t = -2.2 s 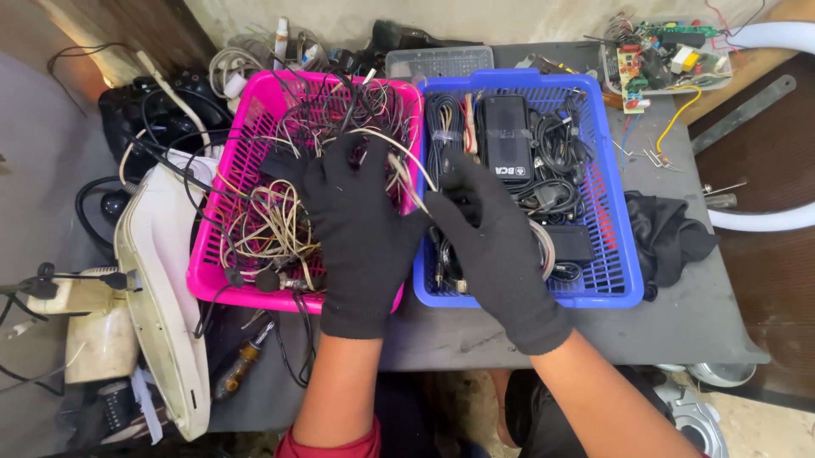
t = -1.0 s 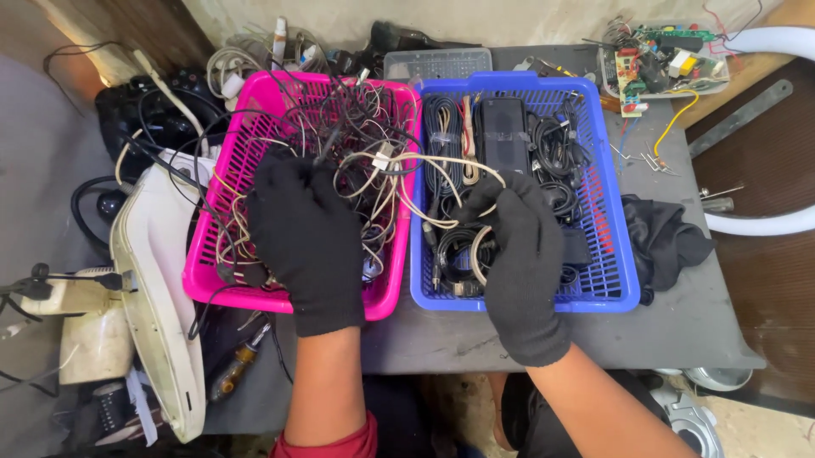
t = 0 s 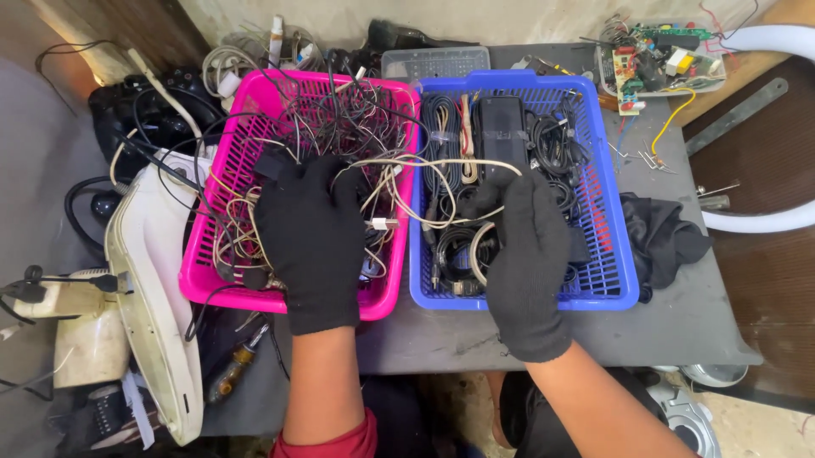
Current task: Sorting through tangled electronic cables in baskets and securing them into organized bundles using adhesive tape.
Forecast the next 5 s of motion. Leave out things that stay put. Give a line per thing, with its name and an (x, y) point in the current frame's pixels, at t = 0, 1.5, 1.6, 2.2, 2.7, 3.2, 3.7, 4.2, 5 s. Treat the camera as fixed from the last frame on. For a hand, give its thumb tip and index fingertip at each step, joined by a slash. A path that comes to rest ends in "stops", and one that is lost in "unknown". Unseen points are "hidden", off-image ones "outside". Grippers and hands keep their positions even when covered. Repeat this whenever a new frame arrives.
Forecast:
white USB cable: (414, 178) (365, 207) (370, 209) (370, 199) (367, 191) (362, 192) (366, 183) (373, 187) (385, 173)
left hand: (355, 163)/(341, 165) (332, 182)/(334, 173) (334, 178)/(334, 179) (340, 179)/(342, 181) (328, 174)/(326, 171) (304, 179)/(258, 140) (325, 176)/(298, 139) (335, 197)/(349, 148) (366, 175)/(366, 138)
right hand: (520, 185)/(500, 175) (365, 158)/(380, 152) (372, 153)/(383, 158) (391, 118)/(387, 124) (397, 115)/(387, 125) (392, 122)/(378, 132) (439, 85)/(408, 96) (460, 70)/(409, 102) (459, 81)/(414, 108)

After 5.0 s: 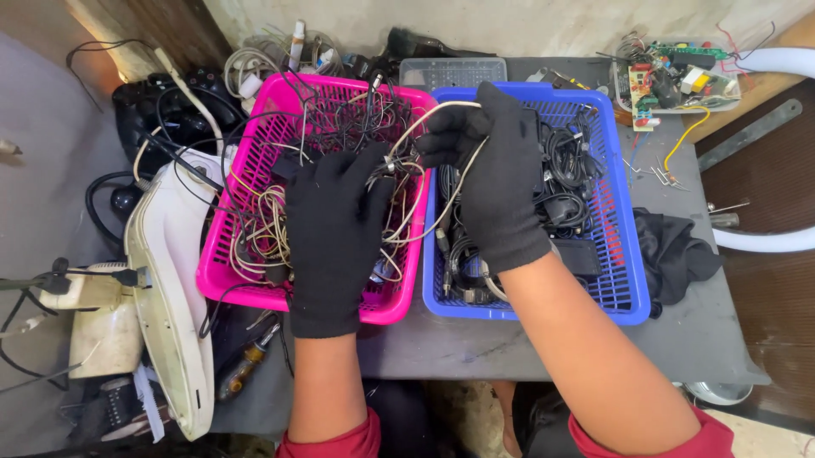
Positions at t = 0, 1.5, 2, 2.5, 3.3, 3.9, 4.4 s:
white USB cable: (405, 178) (384, 210) (394, 192) (403, 173) (396, 162) (386, 172) (379, 161)
tangle of black and white cables: (329, 155) (332, 156) (336, 155) (339, 154) (341, 146) stops
left hand: (385, 179)/(387, 144) (357, 176)/(365, 126) (345, 174)/(334, 152) (342, 165)/(336, 153) (360, 165)/(357, 146) (356, 164)/(358, 143) (344, 169)/(338, 129)
right hand: (482, 91)/(437, 116) (370, 197)/(362, 171) (411, 140)/(424, 146) (439, 103)/(426, 111) (422, 106)/(409, 146) (411, 125)/(401, 106) (366, 192)/(369, 169)

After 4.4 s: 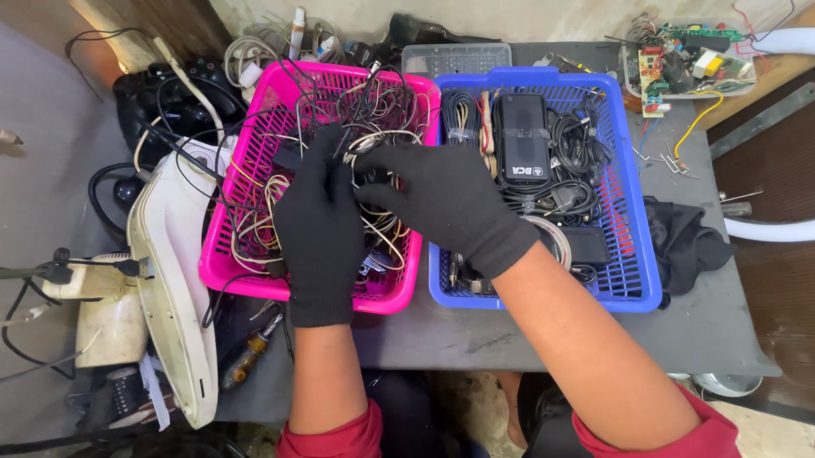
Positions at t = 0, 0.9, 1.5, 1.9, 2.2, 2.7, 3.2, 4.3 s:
white USB cable: (376, 159) (368, 182) (379, 174) (381, 175) (382, 166) (371, 161) (382, 171) (377, 179)
left hand: (340, 167)/(334, 126) (324, 153)/(323, 140) (326, 152)/(322, 147) (326, 146)/(322, 139) (326, 154)/(331, 140) (311, 154)/(319, 132) (362, 162)/(362, 137) (316, 160)/(314, 137)
right hand: (362, 191)/(366, 167) (387, 171)/(365, 165) (407, 143)/(376, 142) (382, 171)/(399, 172) (381, 165)/(383, 160) (364, 206)/(371, 161) (379, 144)/(376, 152) (396, 135)/(386, 125)

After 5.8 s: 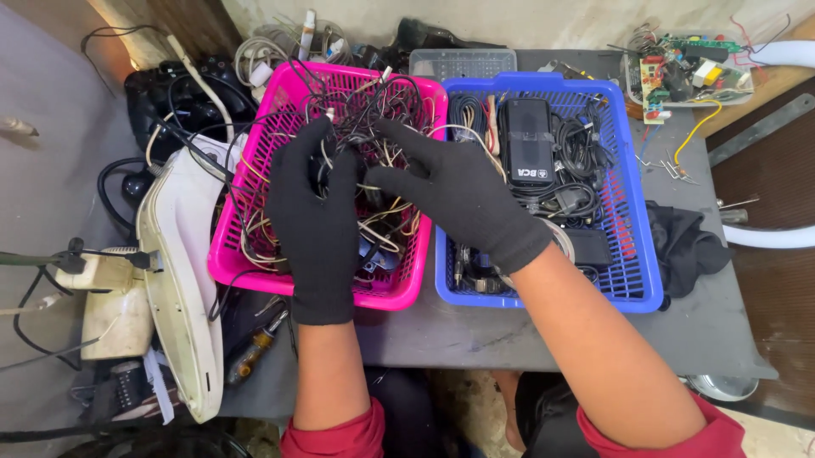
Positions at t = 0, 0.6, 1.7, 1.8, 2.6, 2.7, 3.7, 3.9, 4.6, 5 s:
white USB cable: (388, 159) (412, 133) (392, 120) (386, 120) (385, 131) (384, 130) (399, 143) (410, 149) (426, 146) (428, 160)
left hand: (343, 156)/(327, 125) (366, 170)/(377, 150) (381, 159)/(381, 149) (368, 156)/(371, 146) (352, 149)/(354, 140) (355, 148)/(355, 137) (352, 157)/(348, 145) (347, 150)/(343, 142) (379, 154)/(376, 142) (331, 158)/(342, 144)
right hand: (374, 175)/(371, 122) (471, 57)/(490, 128) (399, 168)/(381, 143) (396, 177)/(379, 141) (417, 153)/(404, 135) (419, 124)/(411, 108) (413, 198)/(437, 207) (451, 213)/(477, 229) (403, 216)/(395, 211) (497, 207)/(484, 192)

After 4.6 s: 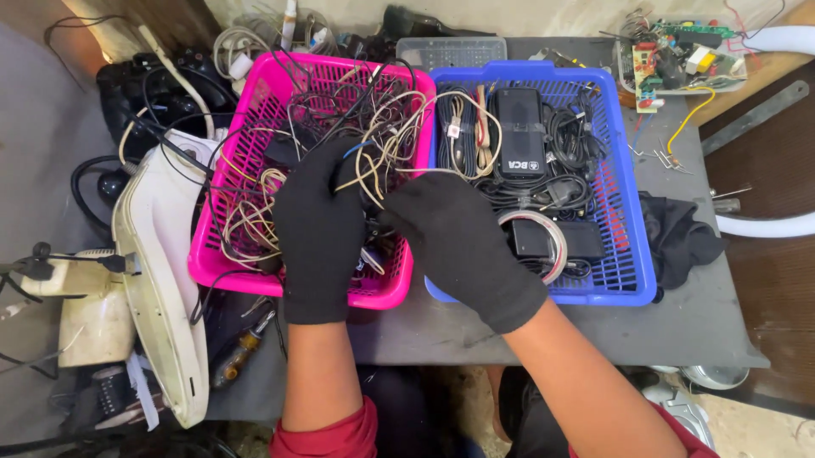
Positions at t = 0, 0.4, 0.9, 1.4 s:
white USB cable: (410, 140) (413, 155) (473, 147) (490, 160)
tangle of black and white cables: (337, 142) (334, 149) (332, 162) (338, 151)
left hand: (361, 149)/(358, 137) (310, 154)/(322, 139) (279, 155)/(258, 117) (385, 186)/(413, 176)
right hand: (387, 213)/(380, 208) (484, 202)/(471, 188) (641, 124)/(622, 95) (593, 128)/(567, 117)

